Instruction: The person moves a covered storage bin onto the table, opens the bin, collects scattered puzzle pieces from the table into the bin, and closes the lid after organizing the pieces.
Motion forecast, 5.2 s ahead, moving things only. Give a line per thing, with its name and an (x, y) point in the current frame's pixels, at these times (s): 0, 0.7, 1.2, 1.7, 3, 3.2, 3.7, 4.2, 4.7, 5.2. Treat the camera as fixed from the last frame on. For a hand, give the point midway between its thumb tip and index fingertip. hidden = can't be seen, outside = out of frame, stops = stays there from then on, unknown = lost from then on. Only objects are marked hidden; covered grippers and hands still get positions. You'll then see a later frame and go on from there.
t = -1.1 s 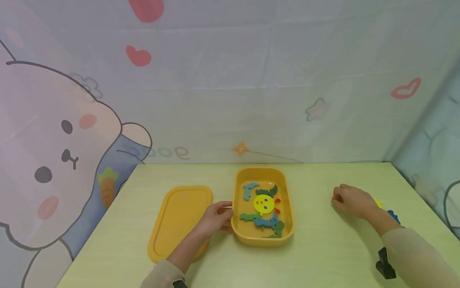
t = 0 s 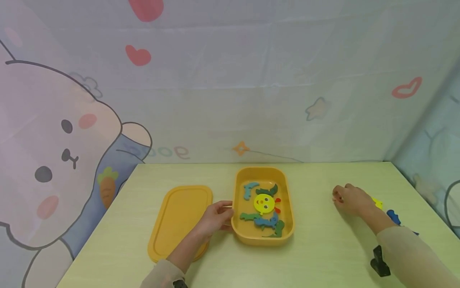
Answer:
pink puzzle piece: (335, 198) hidden hidden hidden (309, 186) (305, 186) (288, 187) (275, 193) (260, 196) (253, 204)
right hand: (327, 197) (326, 196) (326, 197) (326, 195) (300, 185) (296, 185) (281, 185) (270, 190) (261, 200) (256, 209)

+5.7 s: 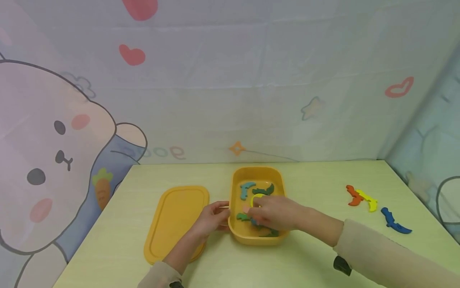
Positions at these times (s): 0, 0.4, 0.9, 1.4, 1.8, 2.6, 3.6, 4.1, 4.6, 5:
pink puzzle piece: (247, 210) (244, 213) (242, 232) stops
right hand: (250, 215) (250, 218) (248, 218) (255, 211) (265, 198) (288, 179) (318, 177) (328, 182) (342, 190) (344, 194)

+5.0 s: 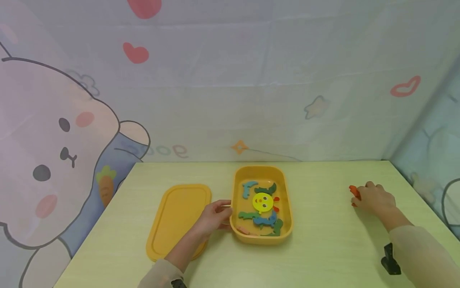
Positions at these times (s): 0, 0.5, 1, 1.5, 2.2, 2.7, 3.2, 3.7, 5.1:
orange puzzle piece: (355, 192) (347, 193) (344, 196) (342, 198) (341, 196) (334, 191) (326, 189) (317, 184) (285, 187)
right hand: (347, 195) (341, 193) (339, 196) (337, 197) (335, 195) (330, 191) (323, 188) (314, 184) (283, 185)

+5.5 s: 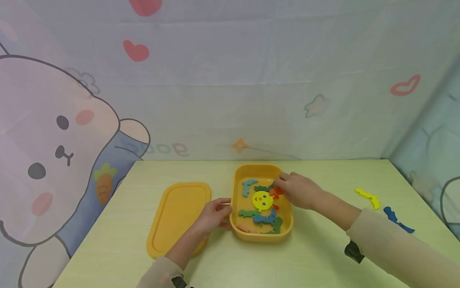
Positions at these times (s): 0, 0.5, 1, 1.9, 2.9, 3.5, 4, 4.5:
orange puzzle piece: (277, 192) (269, 200) (266, 208) (260, 214) (248, 221) stops
right hand: (275, 190) (268, 197) (267, 204) (260, 209) (260, 205) (275, 190) (292, 182) (308, 182)

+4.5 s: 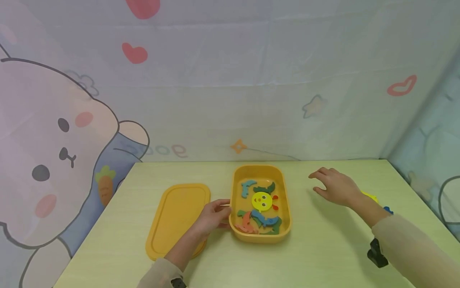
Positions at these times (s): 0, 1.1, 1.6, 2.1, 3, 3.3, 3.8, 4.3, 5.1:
narrow yellow puzzle piece: (370, 197) (370, 197) (362, 193) (358, 192) (352, 197) (350, 199) (344, 200) (329, 199) (316, 185)
right hand: (306, 182) (340, 188) (350, 193) (349, 194) (345, 197) (343, 198) (336, 199) (324, 197) (311, 185)

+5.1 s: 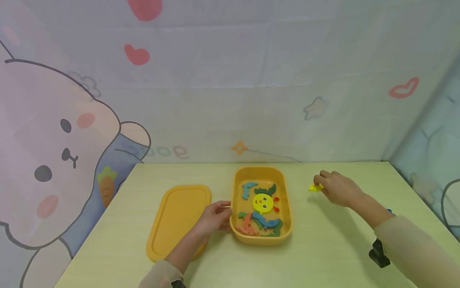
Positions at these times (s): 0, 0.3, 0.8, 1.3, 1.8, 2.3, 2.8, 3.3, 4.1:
narrow yellow puzzle piece: (316, 188) (309, 184) (296, 180) (280, 180) (270, 183) (261, 186) (254, 189) (251, 192) (247, 195)
right hand: (312, 187) (305, 183) (293, 180) (279, 179) (268, 181) (260, 183) (253, 185) (251, 188) (249, 189)

